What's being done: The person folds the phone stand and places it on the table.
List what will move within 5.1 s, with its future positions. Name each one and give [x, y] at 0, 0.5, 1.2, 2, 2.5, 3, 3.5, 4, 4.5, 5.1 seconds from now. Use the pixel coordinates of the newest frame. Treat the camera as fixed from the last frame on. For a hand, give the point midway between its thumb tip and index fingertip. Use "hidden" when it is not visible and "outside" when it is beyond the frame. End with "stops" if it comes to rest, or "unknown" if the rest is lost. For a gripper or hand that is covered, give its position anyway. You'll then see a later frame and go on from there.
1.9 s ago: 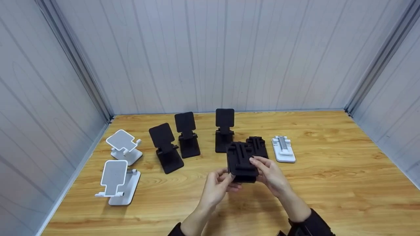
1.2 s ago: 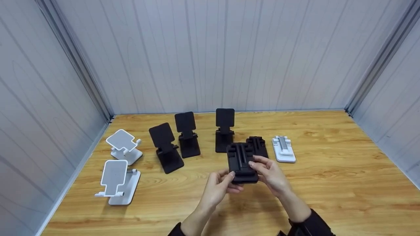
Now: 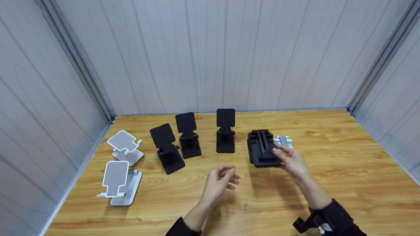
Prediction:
black folding phone stand: [264, 149] [302, 135] [310, 143] [309, 147] stops
black folding phone stand: [226, 131] [226, 131] [226, 131] [227, 133] [226, 141] [226, 154] [226, 155] [226, 155] [226, 154] [237, 158]
left hand: [232, 166] [219, 146] [217, 135] [217, 135] [216, 143] [216, 157] [215, 145] [217, 140] [219, 139] [228, 141]
right hand: [272, 146] [310, 133] [319, 141] [319, 145] [323, 149] [325, 151] [323, 151] [319, 152] unknown

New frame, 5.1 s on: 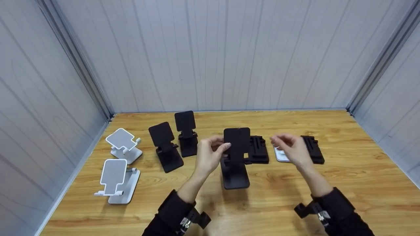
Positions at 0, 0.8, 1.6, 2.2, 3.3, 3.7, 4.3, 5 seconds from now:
black folding phone stand: [236, 158] [240, 161] [239, 163] [239, 164] [240, 164] [240, 165] [242, 166] [249, 167]
left hand: [227, 141] [228, 145] [231, 151] [231, 152] [230, 144] [230, 136] [234, 144] [239, 163]
right hand: [270, 137] [245, 178] [244, 182] [246, 181] [245, 183] [245, 184] [247, 181] [251, 174]

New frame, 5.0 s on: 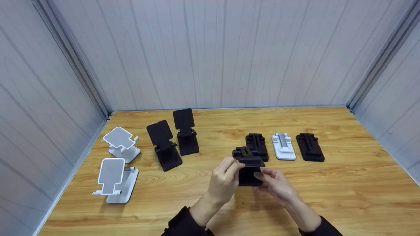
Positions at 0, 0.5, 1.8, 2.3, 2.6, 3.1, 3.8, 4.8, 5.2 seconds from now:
black folding phone stand: [248, 166] [247, 165] [251, 165] [252, 166] [250, 166] [246, 165] [257, 158] [337, 132] [338, 138]
left hand: [238, 162] [237, 167] [236, 164] [240, 169] [240, 171] [235, 171] [226, 162] [157, 137] [153, 141]
right hand: [250, 173] [252, 168] [259, 166] [259, 165] [257, 165] [252, 169] [268, 162] [346, 134] unknown

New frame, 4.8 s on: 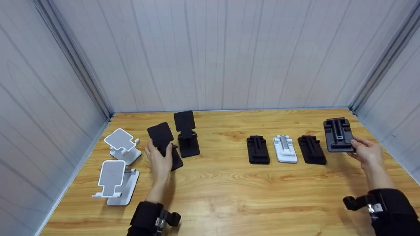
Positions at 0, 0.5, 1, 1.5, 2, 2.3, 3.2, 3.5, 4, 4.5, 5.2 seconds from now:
black folding phone stand: [339, 135] [340, 141] [341, 149] [341, 151] stops
black folding phone stand: [165, 147] [165, 147] [169, 151] [176, 153] [197, 156] [210, 158] [229, 160] [231, 161] [231, 163] [232, 164] [228, 167]
left hand: [158, 139] [153, 143] [159, 147] [165, 149] [185, 150] [199, 151] [218, 154] [220, 155] [224, 161] [224, 160] [218, 156]

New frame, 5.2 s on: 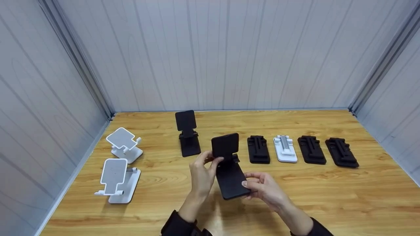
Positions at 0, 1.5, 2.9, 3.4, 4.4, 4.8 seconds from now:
black folding phone stand: [229, 166] [230, 170] [242, 166] [246, 162] [250, 159] [249, 159]
left hand: [219, 155] [213, 148] [232, 164] [236, 169] [235, 156] [235, 159]
right hand: [238, 179] [240, 178] [249, 168] [253, 163] [259, 159] [257, 159]

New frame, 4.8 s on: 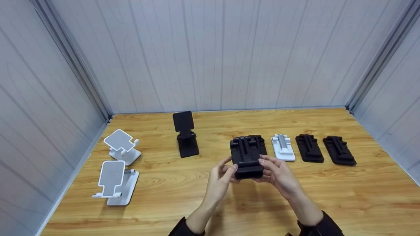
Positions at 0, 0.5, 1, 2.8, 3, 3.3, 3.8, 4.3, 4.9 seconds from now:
black folding phone stand: [247, 159] [243, 162] [269, 164] [361, 185] stops
white folding phone stand: [115, 183] [115, 183] [115, 183] [120, 182] [123, 180] [134, 170] [171, 160] [204, 159] [227, 158]
left hand: [232, 159] [229, 165] [185, 161] [107, 175] [113, 169] [120, 163] [160, 153] [193, 152] [217, 152]
right hand: [255, 158] [251, 163] [278, 163] [375, 187] [372, 193] [376, 195] [359, 175] [292, 163] [246, 169]

